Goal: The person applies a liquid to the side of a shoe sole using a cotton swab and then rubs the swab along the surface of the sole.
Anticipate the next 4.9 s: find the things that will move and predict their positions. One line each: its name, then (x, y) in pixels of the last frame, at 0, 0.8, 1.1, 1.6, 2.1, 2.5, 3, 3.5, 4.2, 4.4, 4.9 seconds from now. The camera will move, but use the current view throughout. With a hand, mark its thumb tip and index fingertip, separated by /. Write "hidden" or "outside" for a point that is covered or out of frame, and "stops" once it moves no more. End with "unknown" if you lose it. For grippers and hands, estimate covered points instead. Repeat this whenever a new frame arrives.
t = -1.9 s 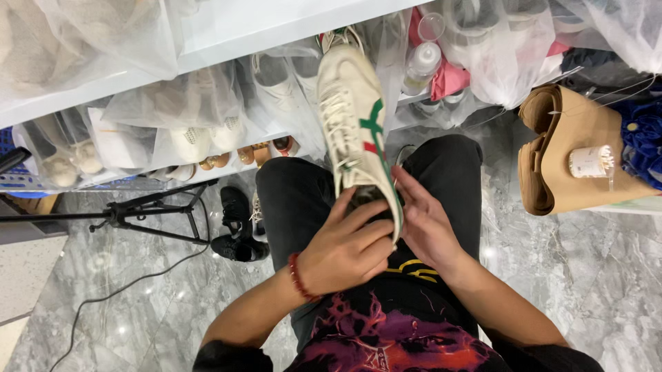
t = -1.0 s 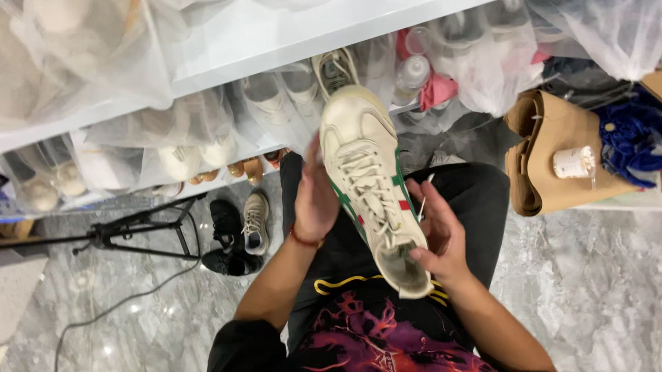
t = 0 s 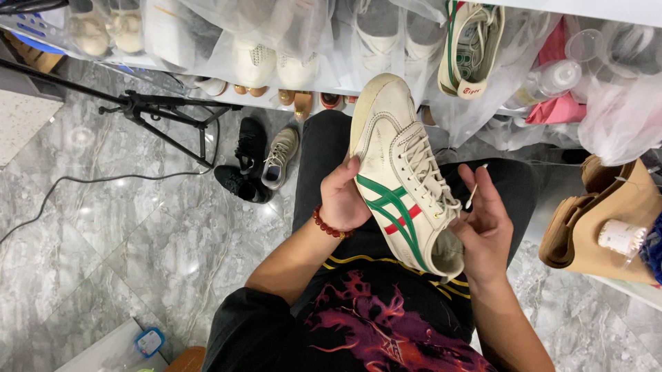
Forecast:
cream sneaker with green and red stripes: (403, 176) (399, 164) (399, 164) (401, 163) (356, 150) (390, 76) (431, 57) (477, 35) stops
cream sneaker with green and red stripes: (471, 48) (471, 48) (471, 48) (471, 48) (471, 48) (586, 36) outside (623, 84) (380, 147) (370, 152) (410, 160)
cotton swab: (476, 187) (510, 190) (518, 185) (531, 183) (509, 174) (495, 52) (546, 61) (466, 194) (526, 211) (533, 214) (569, 143)
left hand: (352, 158)/(383, 128) (332, 165)/(350, 128) (325, 171)/(348, 136) (318, 161)/(344, 120) (315, 123)/(357, 111) (370, 34)/(382, 24) outside (431, 100)/(488, 111) (331, 150)/(379, 164) (322, 155)/(369, 164) (348, 183)/(393, 172)
right hand: (451, 222)/(479, 169) (488, 217)/(524, 162) (491, 212)/(533, 159) (484, 217)/(544, 164) (451, 196)/(521, 157) (474, 97)/(491, 46) (520, 90)/(555, 41) (457, 205)/(462, 190) (530, 220)/(543, 183) (537, 219)/(553, 189) (599, 156)/(607, 159)

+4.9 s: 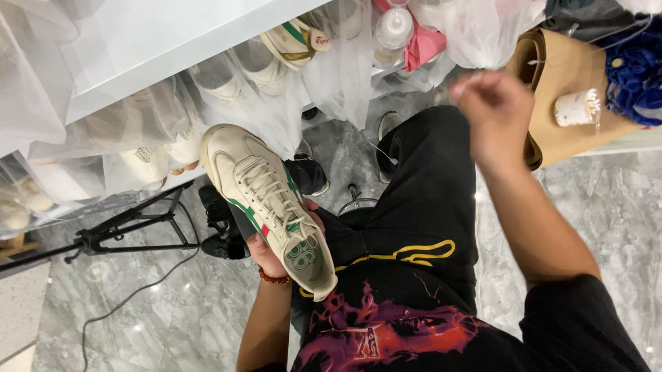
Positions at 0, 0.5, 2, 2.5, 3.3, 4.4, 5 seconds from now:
cream sneaker with green and red stripes: (267, 207) (258, 206) (236, 218) (242, 221) (254, 259) (236, 344) (258, 333)
cotton swab: (425, 90) (431, 15) (421, 19) (419, 24) (402, 71) (327, 216) (350, 273)
left hand: (255, 236)/(299, 196) (250, 237)/(293, 198) (235, 244)/(281, 199) (233, 239)/(289, 196) (243, 253)/(303, 211) (301, 313)/(274, 227) (307, 318)/(285, 198)
right hand: (455, 89)/(462, 87) (431, 13)/(431, 18) (426, 22)/(428, 22) (425, 28)/(426, 27) (414, 84)/(417, 82) (326, 271)/(312, 222) (359, 285)/(348, 270)

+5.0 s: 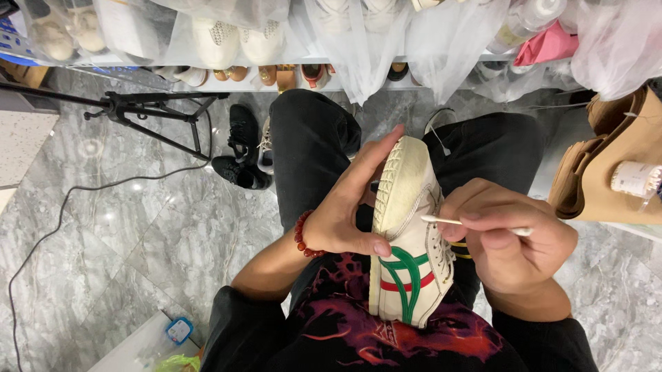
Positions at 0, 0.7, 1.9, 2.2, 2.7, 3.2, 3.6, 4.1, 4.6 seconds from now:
cream sneaker with green and red stripes: (409, 236) (408, 232) (378, 154) (379, 159) (404, 232) (404, 235) (402, 234) (397, 234) (394, 232)
cotton swab: (476, 224) (489, 204) (497, 213) (474, 228) (427, 233) (427, 241) (423, 246) (419, 248) (416, 239)
left hand: (388, 255)/(395, 130) (376, 240)/(396, 136) (330, 121)/(296, 69) (346, 168)/(315, 71) (387, 272)/(396, 163) (387, 280)/(395, 169) (391, 282)/(392, 169) (392, 285)/(388, 173) (394, 282)/(385, 172)
right hand: (488, 239)/(471, 221) (509, 208)/(496, 199) (504, 218)/(495, 212) (482, 229)/(479, 219) (425, 225)/(445, 216) (424, 233)/(447, 227) (419, 240)/(438, 232) (422, 244)/(431, 237) (419, 230)/(430, 232)

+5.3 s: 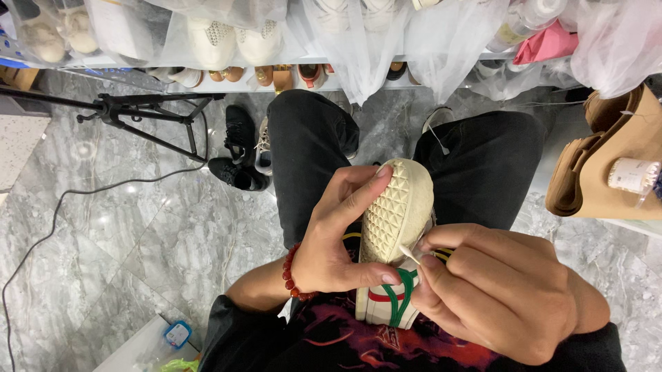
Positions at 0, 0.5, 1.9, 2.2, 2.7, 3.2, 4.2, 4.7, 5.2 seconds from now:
cotton swab: (415, 259) (417, 248) (415, 248) (409, 248) (402, 253) (408, 243) (412, 254) (421, 244) (389, 258)
left hand: (395, 290)/(383, 179) (394, 287)/(381, 177) (394, 283)/(382, 179) (390, 283)/(381, 173) (387, 277)/(376, 170) (386, 285)/(376, 176) (390, 292)/(382, 187) (387, 278)/(377, 174) (387, 275)/(379, 168)
right hand: (418, 255)/(432, 251) (420, 252)/(439, 240) (417, 250)/(433, 247) (413, 252)/(431, 250) (403, 261)/(421, 256) (412, 242)/(420, 236) (421, 261)/(431, 251) (429, 243)/(436, 229) (390, 260)/(411, 264)

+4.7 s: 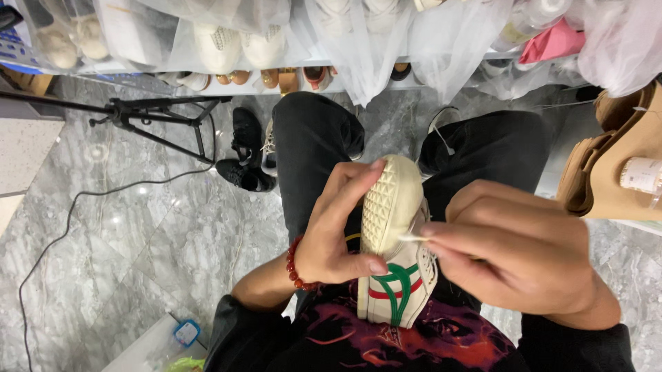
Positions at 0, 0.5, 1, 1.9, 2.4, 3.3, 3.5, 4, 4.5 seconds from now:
cotton swab: (418, 239) (387, 254) (390, 254) (389, 244) (387, 245) (386, 245) (389, 240) (384, 244) (387, 239)
left hand: (386, 274)/(375, 171) (386, 271)/(378, 166) (383, 270)/(375, 165) (396, 264)/(378, 157) (396, 259)/(380, 155) (399, 259)/(382, 150) (398, 260)/(381, 150) (393, 262)/(376, 155) (393, 262)/(379, 152)
right hand: (426, 238)/(432, 223) (388, 256)/(408, 259) (395, 258)/(408, 254) (391, 245)/(405, 247) (393, 248)/(406, 250) (394, 251)/(405, 253) (393, 242)/(405, 246) (392, 255)/(400, 249) (390, 239)/(400, 243)

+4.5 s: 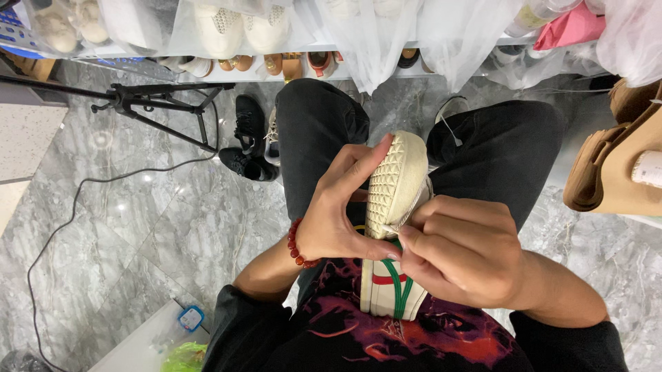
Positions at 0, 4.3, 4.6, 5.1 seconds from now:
cream sneaker with green and red stripes: (394, 225) (381, 212) (385, 216) (374, 218)
cotton swab: (394, 230) hidden hidden outside
left hand: (398, 255)/(388, 141) (368, 213)/(347, 124) (370, 217)/(351, 126) (355, 211)/(341, 112)
right hand: (397, 231)/(407, 235) outside/(600, 7) outside/(594, 7) (615, 2)/outside

